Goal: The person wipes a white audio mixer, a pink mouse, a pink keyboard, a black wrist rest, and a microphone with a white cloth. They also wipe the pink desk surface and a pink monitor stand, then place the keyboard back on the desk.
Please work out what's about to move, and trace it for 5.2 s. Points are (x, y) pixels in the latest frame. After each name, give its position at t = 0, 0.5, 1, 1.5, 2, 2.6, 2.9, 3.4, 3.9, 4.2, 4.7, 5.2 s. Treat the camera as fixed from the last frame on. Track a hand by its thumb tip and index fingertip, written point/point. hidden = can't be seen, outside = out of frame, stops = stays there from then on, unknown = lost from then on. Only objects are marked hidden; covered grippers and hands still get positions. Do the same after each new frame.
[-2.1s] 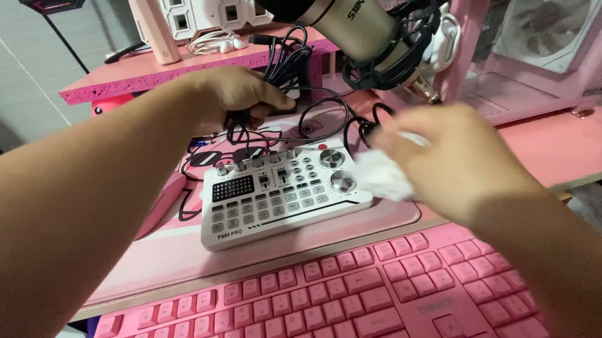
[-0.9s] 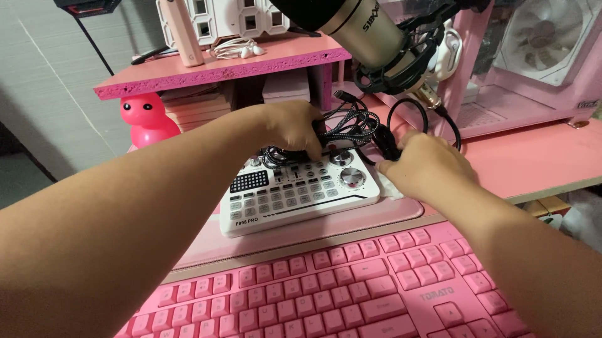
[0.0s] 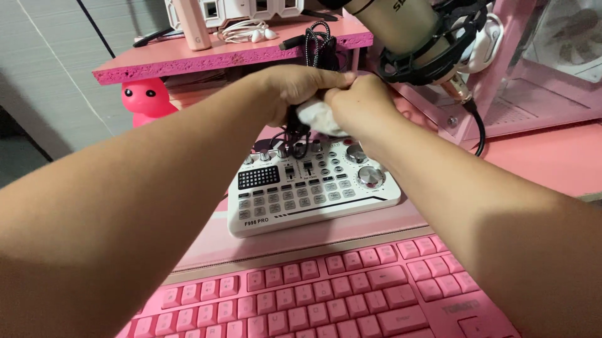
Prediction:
white audio mixer: (312, 186) (312, 186) (312, 186) (312, 186) (312, 186) (312, 186) (310, 192) (315, 176) (344, 155) (339, 157) (336, 153) (340, 143)
white cloth: (321, 118) (349, 158) (367, 153) (368, 157) (388, 198) (394, 250) (401, 255) (409, 228) (423, 201) (416, 198) (412, 194) (408, 180)
bundle of black cables: (309, 80) (313, 88) (330, 114) (316, 118) (337, 118) (352, 118) (340, 100) stops
left hand: (350, 79)/(343, 100) (326, 110)/(319, 103) (307, 126)/(307, 117) (324, 107)/(330, 120) (326, 139)/(332, 137) (388, 134)/(344, 108) (355, 108)/(330, 95) (255, 145)/(250, 164) (277, 87)/(282, 82) (288, 84)/(294, 82) (263, 115)/(279, 141) (275, 109)/(263, 131)
right hand: (327, 92)/(329, 98) (344, 121)/(340, 128) (372, 126)/(354, 128) (343, 128)/(324, 133) (374, 149)/(362, 126) (359, 214)/(384, 161) (355, 236)/(387, 180) (362, 218)/(379, 168) (393, 178)/(399, 147) (386, 176)/(391, 146) (378, 180)/(393, 142) (379, 165)/(391, 133)

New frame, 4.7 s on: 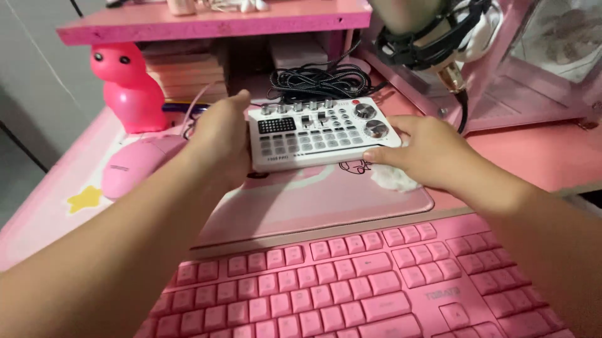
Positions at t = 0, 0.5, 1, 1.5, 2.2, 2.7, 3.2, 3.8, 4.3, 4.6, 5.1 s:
white audio mixer: (322, 133) (325, 123) (324, 125) (327, 124) (327, 120) (320, 121) (321, 122) stops
white cloth: (393, 177) (390, 163) (428, 151) (268, 207) (279, 157) (353, 153) (382, 142) (362, 141) (370, 138) (389, 132) (393, 135)
left hand: (248, 87)/(264, 117) (261, 82)/(246, 107) (284, 166)/(249, 124) (268, 163)/(244, 126) (266, 150)/(256, 134) (265, 151)/(255, 132) (268, 153)/(258, 134) stops
right hand: (362, 161)/(378, 125) (364, 146)/(377, 116) (427, 177)/(437, 142) (274, 218)/(261, 206) (296, 161)/(277, 155) (362, 158)/(349, 153) (392, 147)/(376, 137) (370, 146)/(365, 133) (382, 128)/(371, 126) (408, 129)/(395, 126) (401, 142)/(395, 132)

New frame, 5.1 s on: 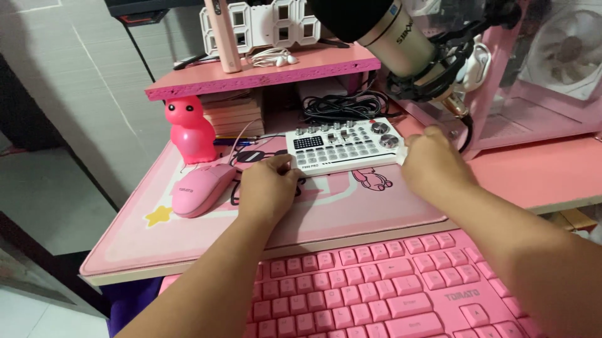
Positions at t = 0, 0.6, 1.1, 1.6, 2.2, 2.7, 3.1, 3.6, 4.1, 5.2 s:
white cloth: (402, 154) (354, 171) (311, 186) (298, 170) (409, 161) (368, 169) (294, 166) (400, 183) (265, 171) (282, 140)
left hand: (298, 172)/(292, 158) (285, 173)/(287, 162) (279, 170)/(286, 161) (288, 172)/(289, 162) (289, 172)/(287, 161) (295, 174)/(289, 159) (292, 172)/(287, 159) (277, 161)/(282, 157) (266, 163)/(256, 168) (265, 162)/(266, 152)
right hand: (409, 159)/(404, 151) (341, 192)/(339, 186) (327, 181)/(305, 177) (310, 180)/(304, 176) (415, 157)/(412, 157) (373, 167)/(368, 159) (303, 173)/(299, 175) (389, 170)/(395, 168) (306, 150)/(304, 144) (397, 162)/(398, 151)

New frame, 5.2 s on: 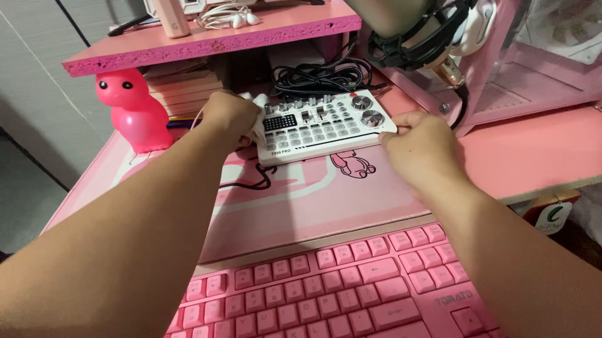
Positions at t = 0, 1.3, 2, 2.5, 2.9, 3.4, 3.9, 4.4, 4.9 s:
white cloth: (257, 116) (261, 115) (288, 104) (255, 119) (265, 117) (273, 113) (290, 95) (260, 103) (244, 134)
left hand: (239, 144)/(240, 132) (254, 112)/(255, 114) (283, 114)/(284, 112) (253, 126)/(243, 123) (248, 90)/(243, 103) (271, 107)/(261, 110) (286, 105)/(277, 104) (262, 119)/(247, 113) (232, 122)/(225, 138)

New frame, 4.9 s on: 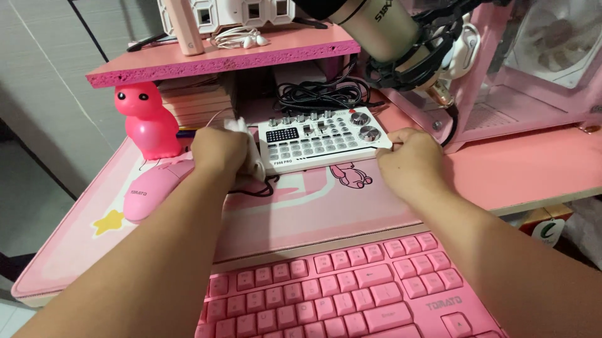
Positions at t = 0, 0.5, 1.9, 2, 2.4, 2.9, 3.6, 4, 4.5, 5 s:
white cloth: (247, 146) (261, 139) (309, 124) (305, 124) (240, 129) (255, 161) (280, 115) (262, 125) (245, 145) (254, 157)
left hand: (236, 135)/(229, 149) (257, 131)/(257, 132) (295, 134)/(300, 138) (292, 135)/(296, 138) (229, 162)/(228, 144) (259, 150)/(256, 149) (280, 128)/(272, 121) (264, 129)/(247, 124) (244, 122)/(237, 128) (255, 131)/(267, 124)

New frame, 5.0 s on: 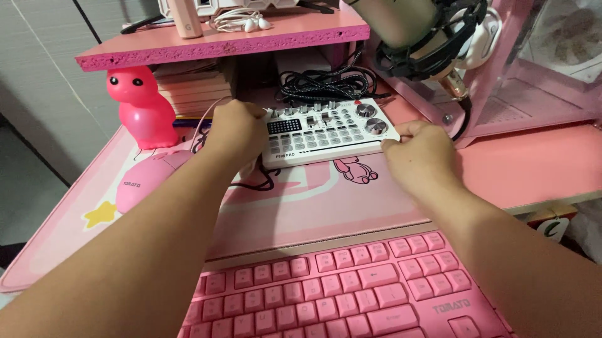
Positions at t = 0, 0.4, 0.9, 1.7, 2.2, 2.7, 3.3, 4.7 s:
white cloth: (256, 150) (276, 95) (284, 96) (242, 156) (262, 138) (286, 113) (251, 172) (315, 166)
left hand: (257, 122)/(270, 115) (258, 105)/(262, 104) (269, 117)/(269, 115) (248, 135)/(255, 126) (264, 117)/(266, 114) (289, 126)/(287, 130) (251, 140)/(251, 146) (318, 204)/(326, 172)
right hand: (390, 151)/(391, 138) (392, 150)/(392, 138) (390, 150)/(389, 137) (388, 153)/(391, 140) (391, 152)/(392, 140) (392, 154)/(392, 142) (386, 153)/(388, 142) (339, 168)/(324, 155)

